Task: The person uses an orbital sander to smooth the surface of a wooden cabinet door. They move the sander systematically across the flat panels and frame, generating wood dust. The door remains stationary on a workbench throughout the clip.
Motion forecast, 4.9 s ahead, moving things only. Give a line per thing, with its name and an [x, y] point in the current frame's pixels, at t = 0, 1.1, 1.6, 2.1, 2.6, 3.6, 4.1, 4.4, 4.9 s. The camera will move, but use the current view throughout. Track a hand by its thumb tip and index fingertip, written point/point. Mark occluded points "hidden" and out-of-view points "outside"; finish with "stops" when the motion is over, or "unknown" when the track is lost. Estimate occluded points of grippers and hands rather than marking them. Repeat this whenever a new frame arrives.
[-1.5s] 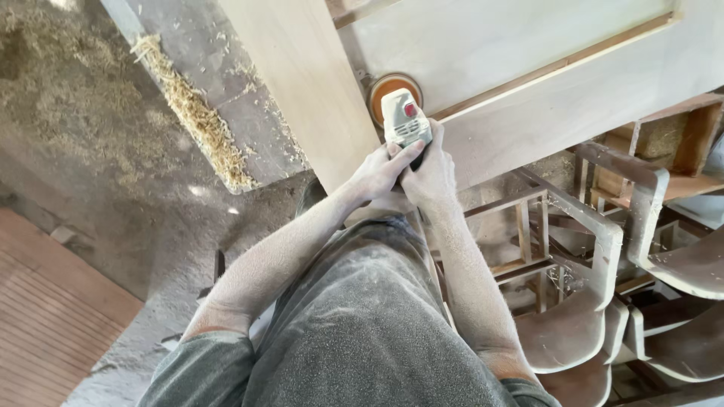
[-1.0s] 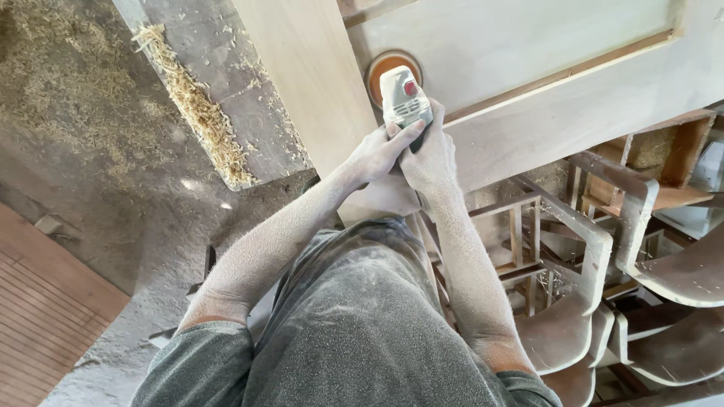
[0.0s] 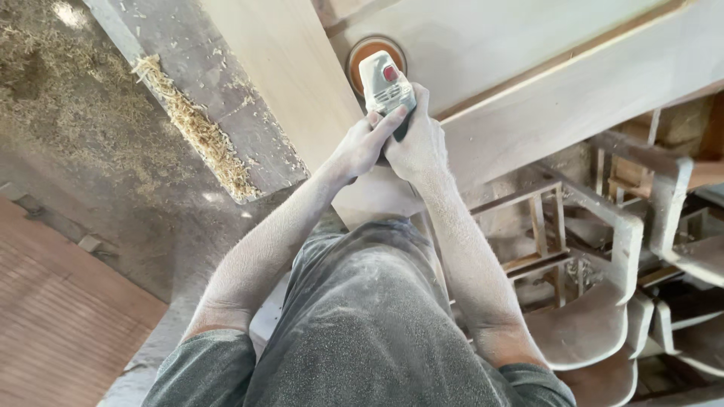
white and teal sander with orange disc: [385, 84] [413, 90] [434, 78] outside [498, 27] outside outside [635, 62] [598, 153]
left hand: [399, 112]/[405, 121] [428, 111]/[431, 137] [453, 101]/[457, 124] [644, 4]/[600, 39] [522, 44]/[524, 90] [354, 80]/[352, 33] [386, 161]/[379, 133] [374, 133]/[370, 112] [393, 176]/[400, 150]
right hand: [377, 117]/[411, 83] [408, 124]/[439, 86] [445, 121]/[465, 70] [602, 16]/outside [523, 75]/[536, 1] [602, 44]/outside [610, 55]/outside [604, 109]/[649, 54] [583, 186]/[631, 148]

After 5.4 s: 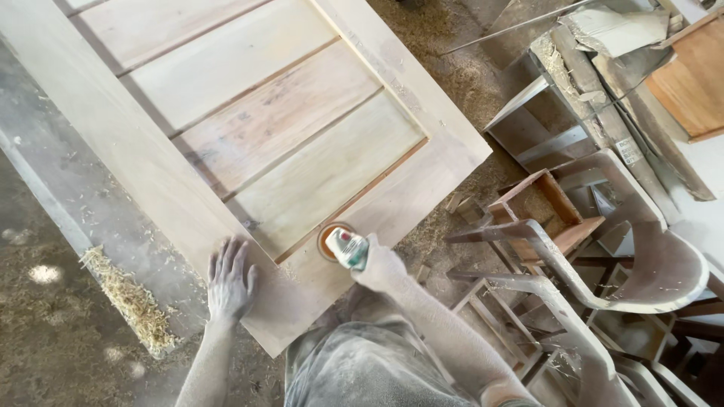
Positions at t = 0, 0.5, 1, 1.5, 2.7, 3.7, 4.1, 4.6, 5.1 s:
white and teal sander with orange disc: [346, 246] [437, 191] [348, 275] [328, 249] [290, 272] [287, 315] [291, 304] [324, 318] [328, 290]
left hand: [255, 266]/[244, 241] [259, 264]/[244, 237] [233, 250]/[233, 231] [236, 221]/[233, 207] [228, 220]/[234, 208] [239, 228]/[239, 220] stops
right hand: [357, 274]/[370, 245] [428, 212]/[452, 200] [342, 299]/[370, 282] [328, 275]/[352, 259] [287, 297]/[312, 282] [284, 342]/[311, 321] [285, 334]/[311, 313] [313, 346]/[340, 330] [320, 316]/[348, 301]

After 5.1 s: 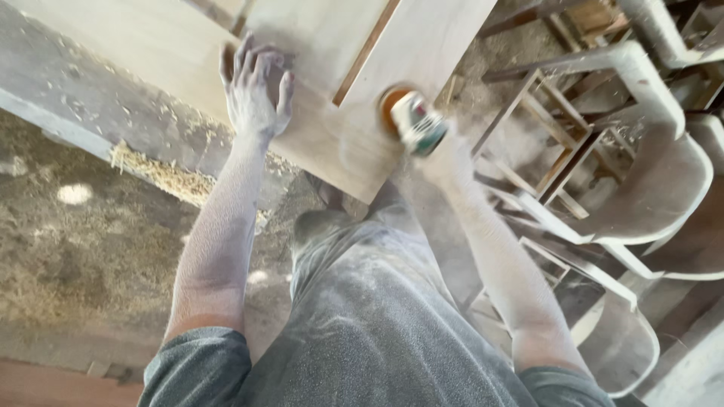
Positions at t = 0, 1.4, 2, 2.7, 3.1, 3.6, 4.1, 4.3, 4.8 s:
white and teal sander with orange disc: [414, 121] [465, 87] outside outside outside [449, 69] [472, 21] outside outside
left hand: [287, 71]/[280, 59] [310, 78]/[291, 49] [427, 82]/[372, 31] [429, 72]/[376, 34] [418, 64]/[374, 34] [390, 63]/[358, 34] [407, 93]/[364, 48] [426, 79]/[393, 26] [438, 61]/[404, 5]
right hand: [415, 153]/[442, 128] [469, 121]/[492, 96] [524, 37]/[552, 13] outside outside [459, 100]/[480, 71] [482, 60]/[507, 27] [509, 16]/outside outside

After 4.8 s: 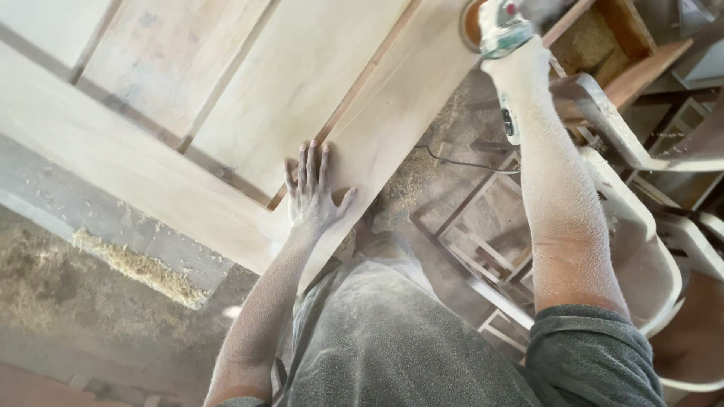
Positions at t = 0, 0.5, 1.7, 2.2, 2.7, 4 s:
white and teal sander with orange disc: [499, 25] [379, 141] [407, 62] outside [381, 111] [347, 148]
left hand: [356, 187]/[321, 143] [307, 184]/[306, 152] [346, 164]/[322, 121] [349, 159]/[325, 117] [309, 154]/[294, 122] [256, 160]/[233, 127]
right hand: [482, 62]/[517, 41] [386, 169]/[409, 143] [412, 100]/[436, 73] [463, 28]/outside [386, 147]/[407, 118] [351, 182]/[377, 155]

